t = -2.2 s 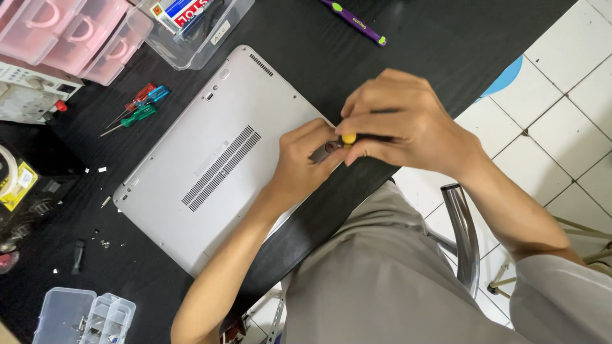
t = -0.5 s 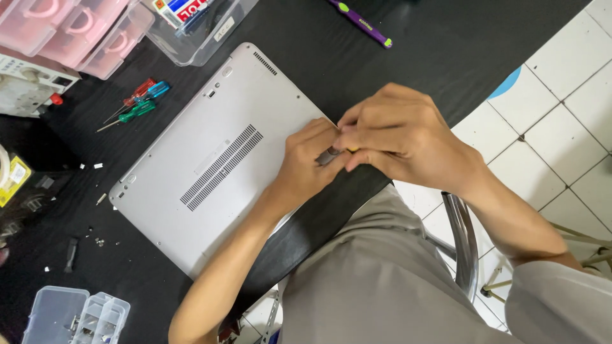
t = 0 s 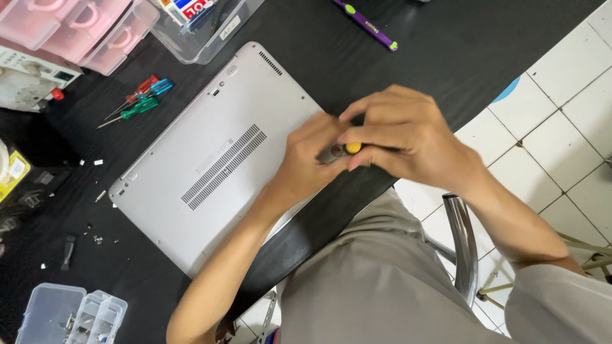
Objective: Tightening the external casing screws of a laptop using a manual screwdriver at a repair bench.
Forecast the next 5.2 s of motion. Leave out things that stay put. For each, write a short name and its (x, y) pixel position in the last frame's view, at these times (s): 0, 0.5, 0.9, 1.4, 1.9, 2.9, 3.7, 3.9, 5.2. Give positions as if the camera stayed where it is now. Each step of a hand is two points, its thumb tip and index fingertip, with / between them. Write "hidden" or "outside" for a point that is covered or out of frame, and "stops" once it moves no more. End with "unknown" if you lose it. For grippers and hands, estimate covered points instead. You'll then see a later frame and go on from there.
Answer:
yellow and black screwdriver: (351, 148) (347, 149) (347, 146) (355, 137) (356, 148) (351, 141) (356, 139) (356, 138) (334, 135)
left hand: (365, 155)/(349, 145) (350, 149)/(355, 150) (360, 150)/(347, 151) (356, 146)/(353, 142) (369, 149)/(353, 149) (368, 154)/(352, 148) (360, 147)/(354, 149) (358, 147)/(355, 146) (354, 142)/(347, 136)
right hand: (350, 157)/(341, 139) (342, 140)/(332, 143) (341, 156)/(335, 136) (357, 140)/(335, 124) (349, 149)/(346, 141) (343, 154)/(342, 138) (353, 142)/(351, 133) (360, 150)/(356, 121) (372, 160)/(363, 155)

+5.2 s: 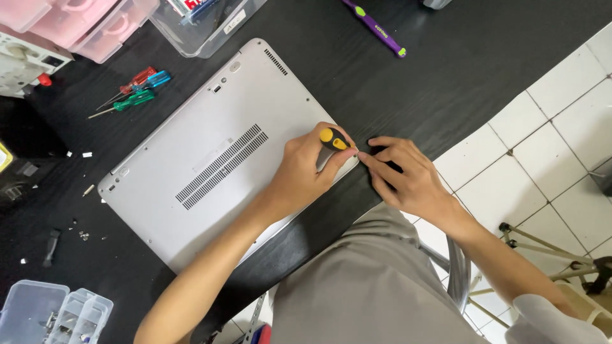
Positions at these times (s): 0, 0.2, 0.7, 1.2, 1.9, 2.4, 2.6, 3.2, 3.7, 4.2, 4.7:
yellow and black screwdriver: (335, 140) (336, 141) (380, 155) (361, 160) (363, 155) (356, 157) (361, 151) (338, 129) (259, 120) (20, 212) (26, 214)
left hand: (355, 148)/(348, 142) (354, 149)/(349, 141) (369, 161)/(357, 163) (364, 164)/(355, 162) (369, 162)/(366, 150) (370, 168)/(371, 141) (372, 162)/(353, 150) (358, 149)/(349, 140) (279, 133)/(274, 115) (0, 220)/(15, 200) (15, 216)/(30, 203)
right hand: (371, 167)/(363, 161) (372, 165)/(362, 159) (368, 169)/(371, 170) (359, 169)/(359, 142) (375, 135)/(357, 147) (372, 138)/(346, 150) (358, 172)/(342, 142) (380, 142)/(365, 113) (358, 151)/(351, 135) (253, 156)/(242, 150) (176, 213)/(145, 188)

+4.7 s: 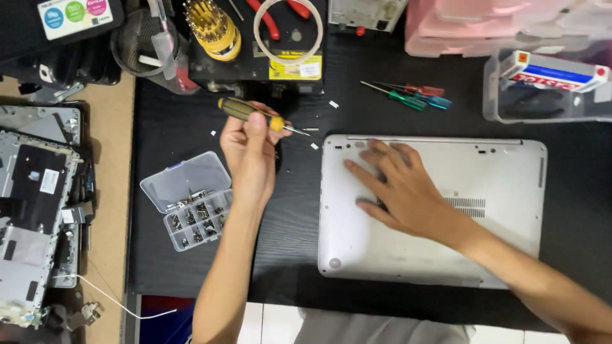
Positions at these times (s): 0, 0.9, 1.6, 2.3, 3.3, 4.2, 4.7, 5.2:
yellow and black screwdriver: (258, 117) (270, 126) (276, 127) (287, 132) (293, 138) (299, 138) (307, 135) (315, 126)
left hand: (256, 114)/(263, 108) (278, 124)/(277, 117) (289, 125)/(284, 119) (303, 130)/(295, 124) (307, 138)/(299, 130) (316, 140)/(307, 127) (314, 137)/(312, 121) (322, 134)/(312, 127)
right hand: (357, 203)/(350, 165) (338, 196)/(329, 151) (338, 194)/(331, 150) (339, 198)/(331, 151) (340, 199)/(333, 153) (341, 199)/(332, 154) (337, 122)/(292, 128) (301, 149)/(318, 133)

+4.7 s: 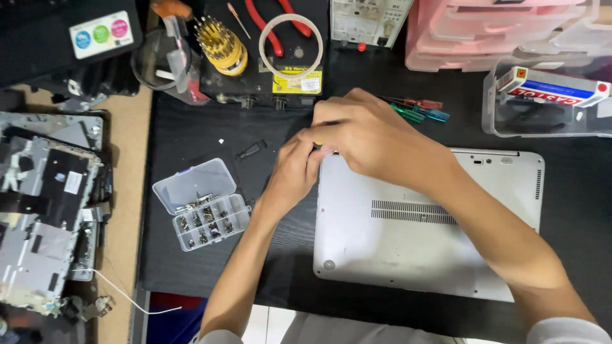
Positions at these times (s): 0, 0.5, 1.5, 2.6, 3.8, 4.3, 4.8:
yellow and black screwdriver: (318, 145) (325, 137) (323, 136) (314, 136) (321, 134) (323, 131) (313, 134)
left hand: (324, 147)/(323, 133) (331, 145)/(323, 138) (323, 144)/(328, 131) (328, 151)/(325, 133) (325, 141)/(321, 139) (329, 138)/(318, 140) (323, 142)/(312, 140)
right hand: (345, 135)/(305, 138) (311, 156)/(327, 143) (315, 148)/(326, 147) (303, 154)/(319, 139) (306, 156)/(317, 135) (305, 151)/(326, 129) (304, 161)/(321, 133)

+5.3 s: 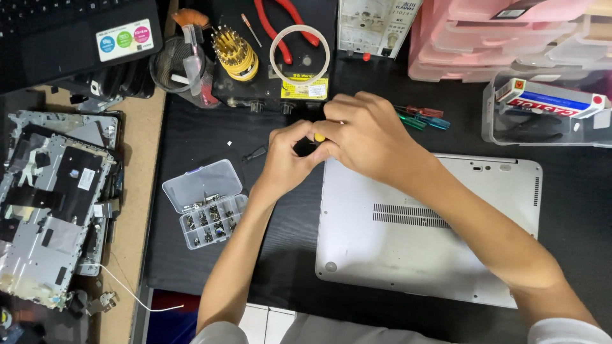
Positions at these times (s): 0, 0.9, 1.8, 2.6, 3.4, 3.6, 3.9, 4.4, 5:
yellow and black screwdriver: (318, 139) (327, 137) (321, 140) (418, 79) (530, 59) (526, 63) (521, 68) (427, 144) (485, 168)
left hand: (331, 144)/(319, 142) (339, 148)/(328, 141) (334, 146)/(325, 151) (338, 183)/(328, 153) (339, 171)/(338, 152) (311, 169)/(310, 157) (270, 159)/(271, 152) (284, 154)/(286, 151) (261, 161)/(271, 152)
right hand: (311, 159)/(324, 135) (317, 150)/(327, 140) (310, 154)/(316, 137) (412, 74)/(410, 45) (554, 61)/(570, 9) unknown

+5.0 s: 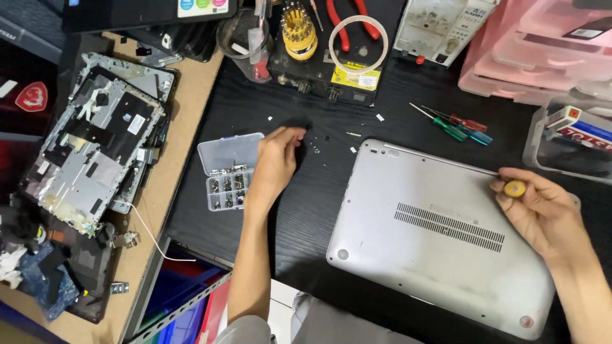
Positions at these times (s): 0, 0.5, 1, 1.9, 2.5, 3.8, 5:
yellow and black screwdriver: (514, 189) (527, 202) (524, 192) (516, 190) (508, 187) (457, 202) (472, 200)
tiny screw: hidden hidden hidden (321, 151) (314, 132) (417, 183) hidden
left hand: (294, 139)/(306, 132) (312, 149)/(315, 141) (301, 140)/(305, 140) (319, 153)/(320, 145) (311, 136)/(316, 137) (409, 185)/(410, 155) (447, 203)/(460, 183)
right hand: (524, 189)/(505, 173) (537, 187)/(518, 189) (549, 177)/(520, 180) (533, 201)/(505, 188) (521, 200)/(508, 184) (460, 208)/(458, 195) (463, 204)/(470, 184)

